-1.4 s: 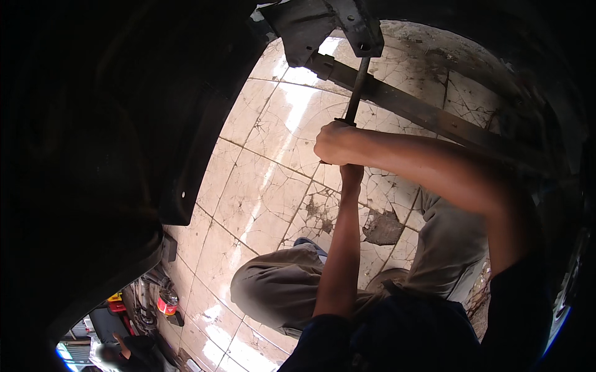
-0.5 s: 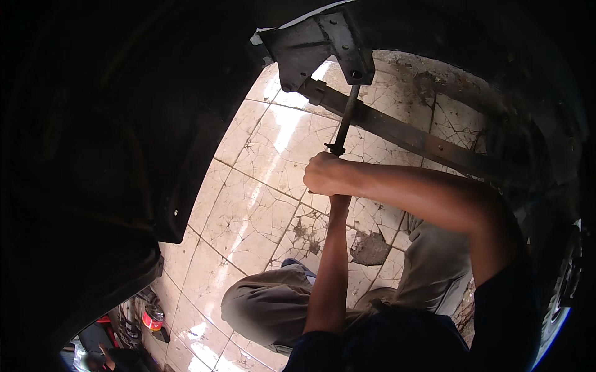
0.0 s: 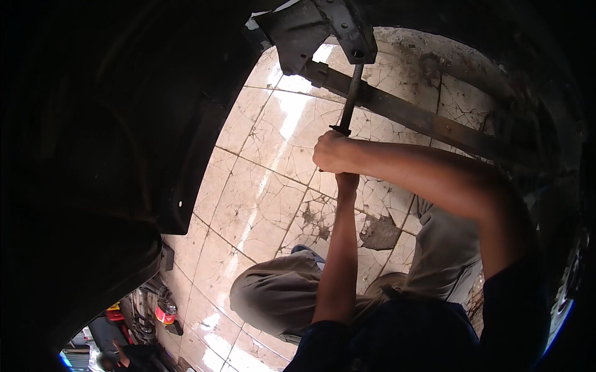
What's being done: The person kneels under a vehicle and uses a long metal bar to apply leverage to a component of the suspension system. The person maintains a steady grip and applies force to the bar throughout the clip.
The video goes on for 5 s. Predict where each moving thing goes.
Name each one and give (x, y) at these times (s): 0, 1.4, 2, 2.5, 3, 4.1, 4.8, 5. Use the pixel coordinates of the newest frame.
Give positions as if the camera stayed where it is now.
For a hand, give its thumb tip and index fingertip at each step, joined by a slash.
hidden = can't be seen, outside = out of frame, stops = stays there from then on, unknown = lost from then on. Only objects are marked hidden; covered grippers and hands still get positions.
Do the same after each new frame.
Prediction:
long dark metal bar: (349, 108) (338, 114) (349, 106) stops
right hand: (331, 166)/(330, 162) (327, 169)/(326, 165) (335, 158)/(332, 155) (339, 160)/(335, 155) (337, 159)/(334, 157) (340, 156)/(338, 156) (334, 152)/(330, 154) (332, 153)/(331, 154)

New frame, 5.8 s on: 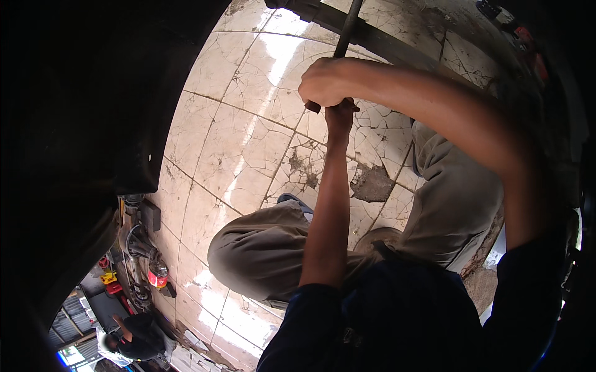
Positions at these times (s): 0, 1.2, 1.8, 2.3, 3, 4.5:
right hand: (322, 93)/(324, 94) (330, 88)/(325, 90) (330, 88)/(315, 96) (334, 91)/(323, 100) (325, 91)/(327, 89) (327, 92)/(327, 90)

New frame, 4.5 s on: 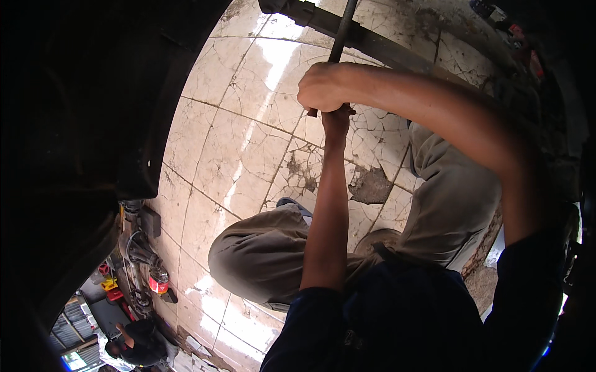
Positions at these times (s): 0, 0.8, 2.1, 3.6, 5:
left hand: (341, 100)/(348, 101) (339, 103)/(345, 103) (343, 102)/(346, 99) (346, 93)/(340, 89) (341, 97)/(346, 97)

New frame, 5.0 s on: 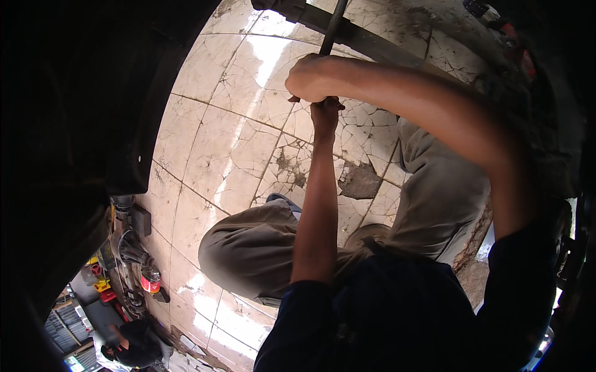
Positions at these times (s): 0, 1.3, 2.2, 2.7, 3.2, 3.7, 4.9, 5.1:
long dark metal bar: (330, 38) (319, 44) (330, 41) stops

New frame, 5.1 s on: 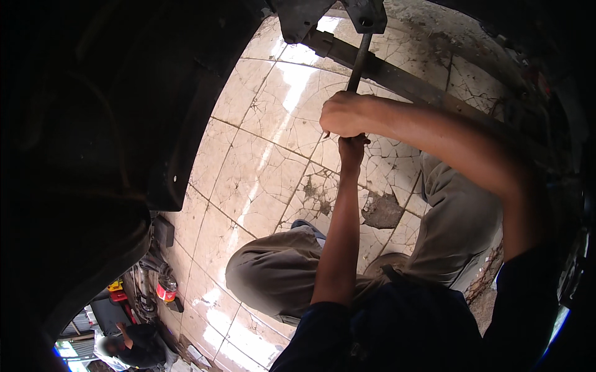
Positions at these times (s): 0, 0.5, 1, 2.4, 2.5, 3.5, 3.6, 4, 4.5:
right hand: (346, 123)/(337, 125) (344, 120)/(332, 128) (345, 118)/(335, 125) (335, 125)/(334, 125) (333, 123)/(332, 123) (340, 125)/(327, 130) (342, 121)/(329, 126) (340, 125)/(329, 129) (344, 122)/(330, 126)

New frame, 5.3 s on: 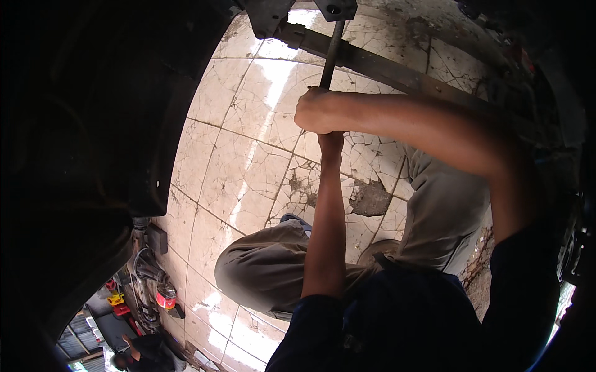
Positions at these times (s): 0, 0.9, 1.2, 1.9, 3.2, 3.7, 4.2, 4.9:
left hand: (337, 116)/(333, 112) (332, 120)/(319, 110) (333, 119)/(320, 111) (335, 117)/(324, 109) (337, 117)/(327, 109) (333, 118)/(324, 110) (338, 113)/(341, 113) (336, 114)/(342, 113)
right hand: (321, 122)/(319, 122) (307, 127)/(308, 123) (313, 125)/(313, 121) (311, 122)/(312, 119) (319, 123)/(318, 120) (314, 127)/(311, 123) (319, 118)/(316, 117) (320, 114)/(315, 116)

